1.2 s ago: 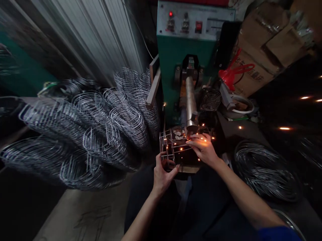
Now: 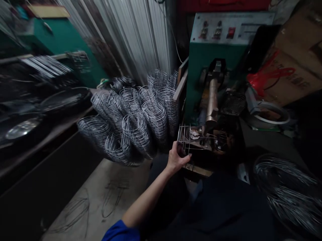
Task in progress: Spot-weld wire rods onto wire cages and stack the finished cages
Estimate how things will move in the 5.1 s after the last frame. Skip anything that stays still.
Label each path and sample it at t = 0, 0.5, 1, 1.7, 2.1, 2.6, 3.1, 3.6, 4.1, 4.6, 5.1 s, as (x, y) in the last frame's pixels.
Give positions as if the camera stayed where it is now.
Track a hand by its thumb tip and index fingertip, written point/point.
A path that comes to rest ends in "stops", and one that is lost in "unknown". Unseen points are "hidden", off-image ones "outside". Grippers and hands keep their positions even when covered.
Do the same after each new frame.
curved wire cage: (188, 139) (186, 145) (184, 140) (186, 131) (184, 128) (180, 128) (179, 154) (186, 160) (184, 136) (184, 136) (177, 140)
left hand: (190, 154)/(183, 147) (192, 164)/(180, 153) (194, 163)/(180, 148) (196, 154)/(182, 143) (195, 151)/(181, 140) (190, 149)/(176, 140) (169, 156)/(167, 145) (182, 160)/(177, 149) (186, 147)/(175, 133) (186, 145)/(175, 132) (179, 159)/(164, 141)

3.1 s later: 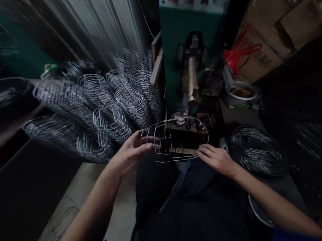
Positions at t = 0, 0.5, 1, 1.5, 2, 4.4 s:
curved wire cage: (165, 139) (173, 144) (169, 121) (169, 121) (161, 126) hidden
left hand: (154, 143)/(151, 132) (169, 145)/(164, 135) (171, 132)/(158, 120) (172, 130)/(159, 119) (166, 145)/(148, 129) (195, 181)/(193, 169)
right hand: (204, 155)/(196, 155) (196, 136)/(195, 137) (195, 120)/(194, 121) (195, 119)/(193, 120) (196, 133)/(192, 131) (268, 152)/(265, 149)

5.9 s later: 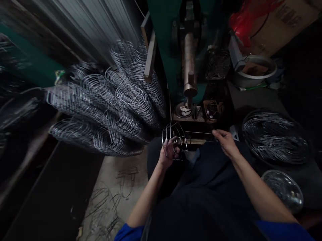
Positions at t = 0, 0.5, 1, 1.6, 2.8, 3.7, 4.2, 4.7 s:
curved wire cage: (175, 140) (173, 153) (175, 131) (180, 122) (181, 111) (182, 110) (183, 111) (183, 115)
U-shaped wire rod: (200, 137) (196, 141) (206, 130) (196, 118) (198, 111) (198, 109) (199, 109) (203, 109)
left hand: (166, 138)/(178, 137) (168, 157)/(172, 148) (175, 144)/(169, 128) (180, 131)/(171, 119) (183, 120)/(173, 112) (182, 117)/(173, 110) (182, 117)/(173, 110) (194, 123)/(179, 112)
right hand: (213, 131)/(219, 140) (211, 139)/(215, 146) (219, 124)/(228, 132) (208, 114)/(218, 121) (207, 106)/(218, 112) (207, 104)/(217, 109) (207, 103)/(216, 109) (250, 126)/(253, 124)

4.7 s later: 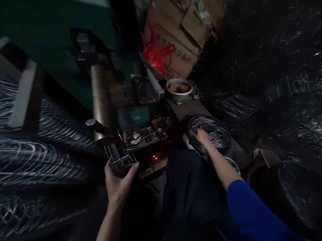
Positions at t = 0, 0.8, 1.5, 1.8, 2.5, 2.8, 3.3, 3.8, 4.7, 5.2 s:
curved wire cage: (121, 158) (118, 158) (118, 171) (117, 168) (119, 160) (119, 161) (135, 217) (140, 209) (119, 165) (121, 162)
U-shaped wire rod: hidden (227, 130) (137, 159) (137, 154) (140, 148) (140, 147) hidden hidden hidden hidden
left hand: (138, 163)/(115, 155) (139, 166)/(121, 161) (137, 187)/(116, 178) (137, 182)/(117, 173) (137, 173)/(117, 164) (137, 172)/(119, 164) outside/(31, 232) unknown
right hand: (193, 134)/(195, 131) (230, 124)/(227, 125) (146, 148)/(158, 149) (146, 144)/(158, 145) (146, 139)/(159, 140) (147, 137)/(159, 139) (167, 170)/(164, 161) (164, 177)/(166, 174) (147, 145)/(159, 144) (146, 139)/(156, 139)

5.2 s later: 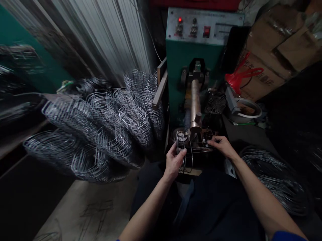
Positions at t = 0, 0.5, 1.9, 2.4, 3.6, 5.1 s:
curved wire cage: (185, 149) (184, 147) (185, 143) (185, 173) (192, 204) outside
left hand: (186, 149)/(180, 139) (186, 149)/(180, 140) (185, 141)/(181, 134) (177, 177)/(181, 178) (180, 151)/(182, 151) (174, 169)/(173, 173)
right hand: (207, 141)/(213, 146) (210, 140)/(214, 143) (206, 137)/(211, 142) (222, 158)/(218, 152) (197, 151)/(196, 149) (201, 160)/(197, 159)

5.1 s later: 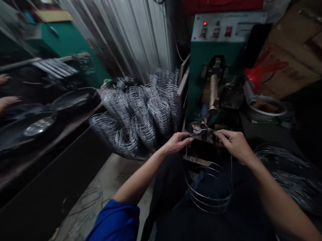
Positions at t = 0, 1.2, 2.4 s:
curved wire cage: (209, 186) (200, 157) (192, 139)
left hand: (193, 139)/(191, 144) (201, 168)/(191, 158) (196, 151)/(189, 143)

